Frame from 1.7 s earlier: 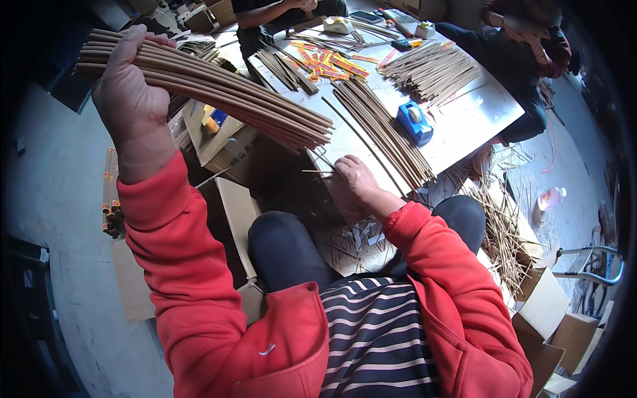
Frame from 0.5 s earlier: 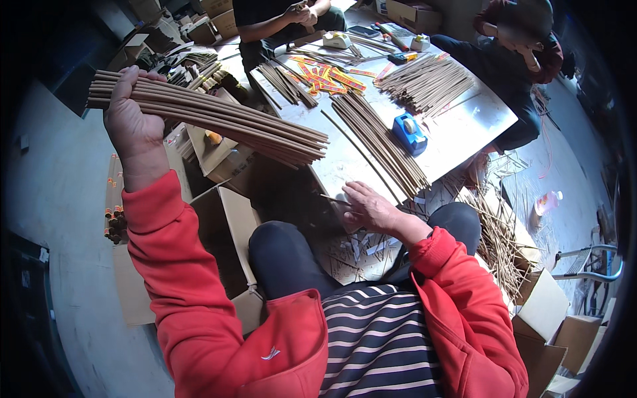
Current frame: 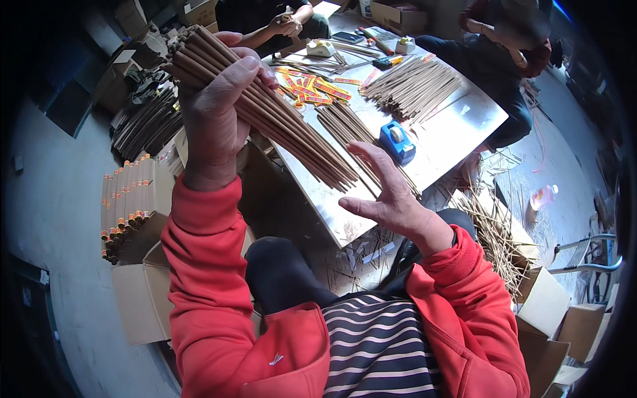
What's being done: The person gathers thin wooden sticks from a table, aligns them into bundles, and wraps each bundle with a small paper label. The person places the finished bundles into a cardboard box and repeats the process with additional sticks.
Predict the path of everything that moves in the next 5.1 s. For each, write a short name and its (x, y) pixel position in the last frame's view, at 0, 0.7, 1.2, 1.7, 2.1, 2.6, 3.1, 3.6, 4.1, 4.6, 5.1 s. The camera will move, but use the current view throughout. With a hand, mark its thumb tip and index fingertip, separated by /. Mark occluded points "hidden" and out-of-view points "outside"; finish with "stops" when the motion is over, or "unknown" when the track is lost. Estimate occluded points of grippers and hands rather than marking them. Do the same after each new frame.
bundle of thin brown sticks: (267, 111) (310, 137) (314, 137) (316, 134) (260, 128) (222, 156) (192, 169) (191, 167) (282, 133) (299, 143) (294, 134)
single thin brown stick: hidden hidden hidden hidden hidden hidden (299, 176) (486, 179) hidden hidden hidden
left hand: (250, 63)/(241, 38) (322, 114)/(306, 72) (327, 117)/(319, 80) (333, 117)/(333, 99) (246, 103)/(245, 71) (188, 128)/(184, 102) (130, 153)/(123, 131) (129, 148)/(122, 129) (267, 106)/(268, 68) (323, 146)/(301, 106) (314, 142)/(307, 126)
right hand: (345, 206)/(352, 148) (310, 177)/(318, 137) (312, 173)/(318, 142) (310, 174)/(313, 133) (337, 140)/(326, 132) (327, 195)/(319, 185) (339, 204)/(333, 199) (457, 219)/(450, 216) (356, 216)/(353, 153) (316, 192)/(318, 172) (312, 197)/(312, 174)

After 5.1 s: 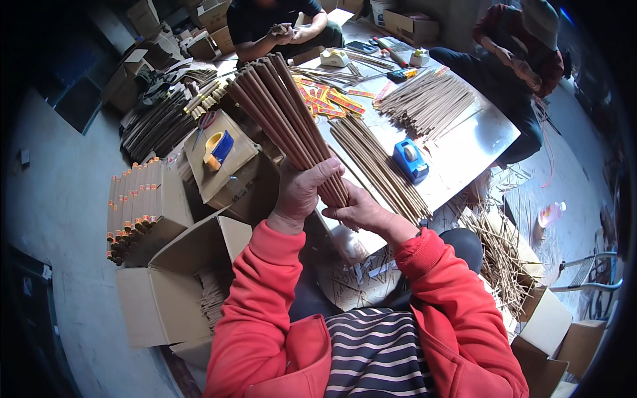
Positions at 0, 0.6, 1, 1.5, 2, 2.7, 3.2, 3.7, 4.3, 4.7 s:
bundle of thin brown sticks: (309, 151) (352, 218) (358, 224) (358, 224) (355, 223) (345, 217) stops
left hand: (330, 162)/(323, 144) (345, 213)/(356, 204) (352, 218)/(358, 208) (352, 218)/(359, 209) (348, 213)/(359, 204) (342, 211)/(355, 199) (343, 214)/(355, 197) (341, 213)/(356, 197) (344, 215)/(362, 203) (347, 217)/(364, 209)
right hand: (324, 216)/(325, 191) (367, 233)/(359, 232) (376, 235)/(368, 234) (373, 241)/(367, 234) (367, 238)/(361, 233) (360, 226)/(366, 213) (359, 228)/(367, 224) (366, 221)/(371, 219) (487, 228)/(486, 226) (356, 200)/(355, 194)

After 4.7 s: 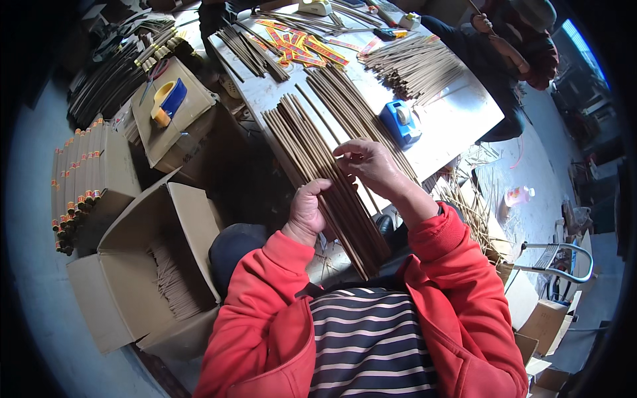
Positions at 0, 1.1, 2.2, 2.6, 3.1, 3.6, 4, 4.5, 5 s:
single thin brown stick: hidden hidden hidden hidden hidden (391, 250) (400, 252) (516, 247) hidden
left hand: (326, 182)/(346, 173) (328, 181)/(351, 174) (328, 177)/(353, 174) (324, 172)/(349, 171) (317, 165)/(338, 163) (315, 162)/(338, 156) (315, 156)/(341, 154) (318, 159)/(342, 153) (323, 170)/(347, 166)
right hand: (340, 164)/(337, 155) (309, 118)/(312, 116) (358, 155)/(346, 148) (328, 156)/(325, 152) (341, 180)/(344, 179) (408, 254)/(407, 253) (421, 282)/(420, 284) (492, 278)/(489, 279) (379, 198)/(373, 201)

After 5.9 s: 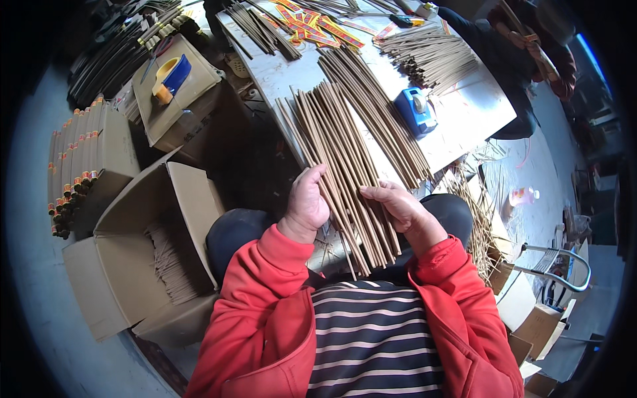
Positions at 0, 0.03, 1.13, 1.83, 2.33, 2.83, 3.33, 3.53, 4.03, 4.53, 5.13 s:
bundle of thin brown sticks: (340, 176) (340, 176) (347, 180) (344, 177) (342, 177) (316, 166) (310, 108) (324, 115) (300, 116) (305, 165) (301, 164)
left hand: (320, 164)/(336, 157) (320, 165)/(336, 157) (337, 173)/(337, 157) (336, 173)/(336, 158) (339, 162)/(344, 157) (331, 164)/(334, 154) (360, 121)/(353, 100) (367, 123)/(356, 98) (299, 87)/(300, 69) (286, 115)/(293, 108) (287, 114)/(286, 114)
right hand: (363, 189)/(352, 189) (363, 188)/(352, 189) (368, 188)/(357, 182) (367, 188)/(361, 183) (353, 200)/(360, 183) (334, 227)/(347, 191) (312, 152)/(322, 114) (315, 150)/(330, 103) (325, 188)/(320, 164) (328, 227)/(320, 206) (325, 220)/(322, 202)

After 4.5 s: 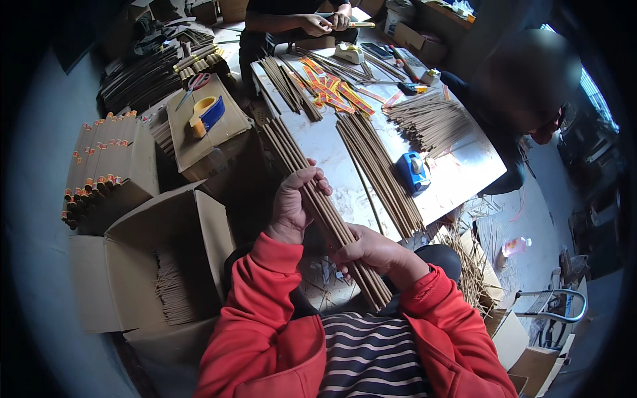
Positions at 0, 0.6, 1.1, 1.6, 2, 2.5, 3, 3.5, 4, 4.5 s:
bundle of thin brown sticks: (322, 209) (319, 208) (318, 213) (317, 209) (318, 210) (321, 211) (319, 209) (318, 206) (318, 169) (367, 177)
left hand: (312, 167)/(317, 162) (312, 167)/(311, 166) (305, 168)/(306, 172) (310, 166)/(309, 170) (310, 166)/(312, 169) (312, 168)/(314, 172) (313, 171)/(313, 175) (316, 170)/(316, 172) (344, 160)/(333, 145) (394, 183)/(384, 163)
right hand: (337, 259)/(331, 244) (333, 256)/(332, 242) (333, 262)/(332, 254) (330, 258)/(333, 245) (331, 261)/(334, 247) (330, 263)/(331, 252) (332, 263)/(333, 253) (333, 257)/(337, 248) (333, 242)/(333, 220) (339, 205)/(342, 178)

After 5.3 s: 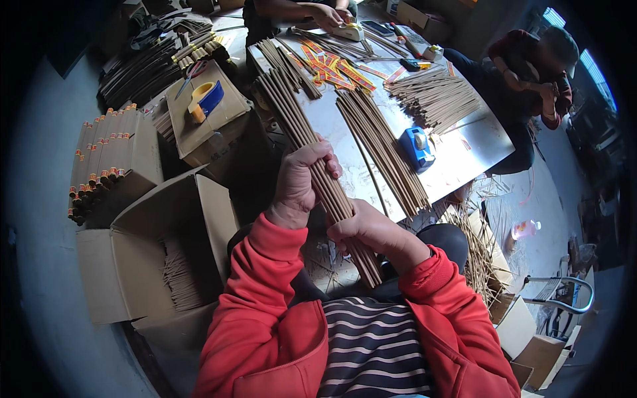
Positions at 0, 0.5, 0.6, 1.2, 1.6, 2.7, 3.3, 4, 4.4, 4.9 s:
bundle of thin brown sticks: (321, 177) (317, 184) (317, 185) (313, 186) (317, 190) (314, 191) (318, 185) (315, 182) (320, 184) (316, 190)
left hand: (324, 146)/(324, 139) (317, 154)/(315, 157) (314, 154)/(313, 155) (309, 155)/(308, 149) (311, 153)/(307, 149) (312, 159)/(309, 150) (322, 160)/(322, 169) (317, 156)/(317, 166) (312, 154)/(315, 160) (310, 156)/(313, 165)
right hand: (333, 235)/(334, 226) (333, 229)/(340, 216) (331, 233)/(336, 220) (329, 240)/(330, 231) (329, 242)/(330, 231) (327, 243)/(327, 230) (335, 231)/(341, 217) (337, 213)/(343, 209) (340, 201)/(352, 205) (354, 191)/(364, 197)

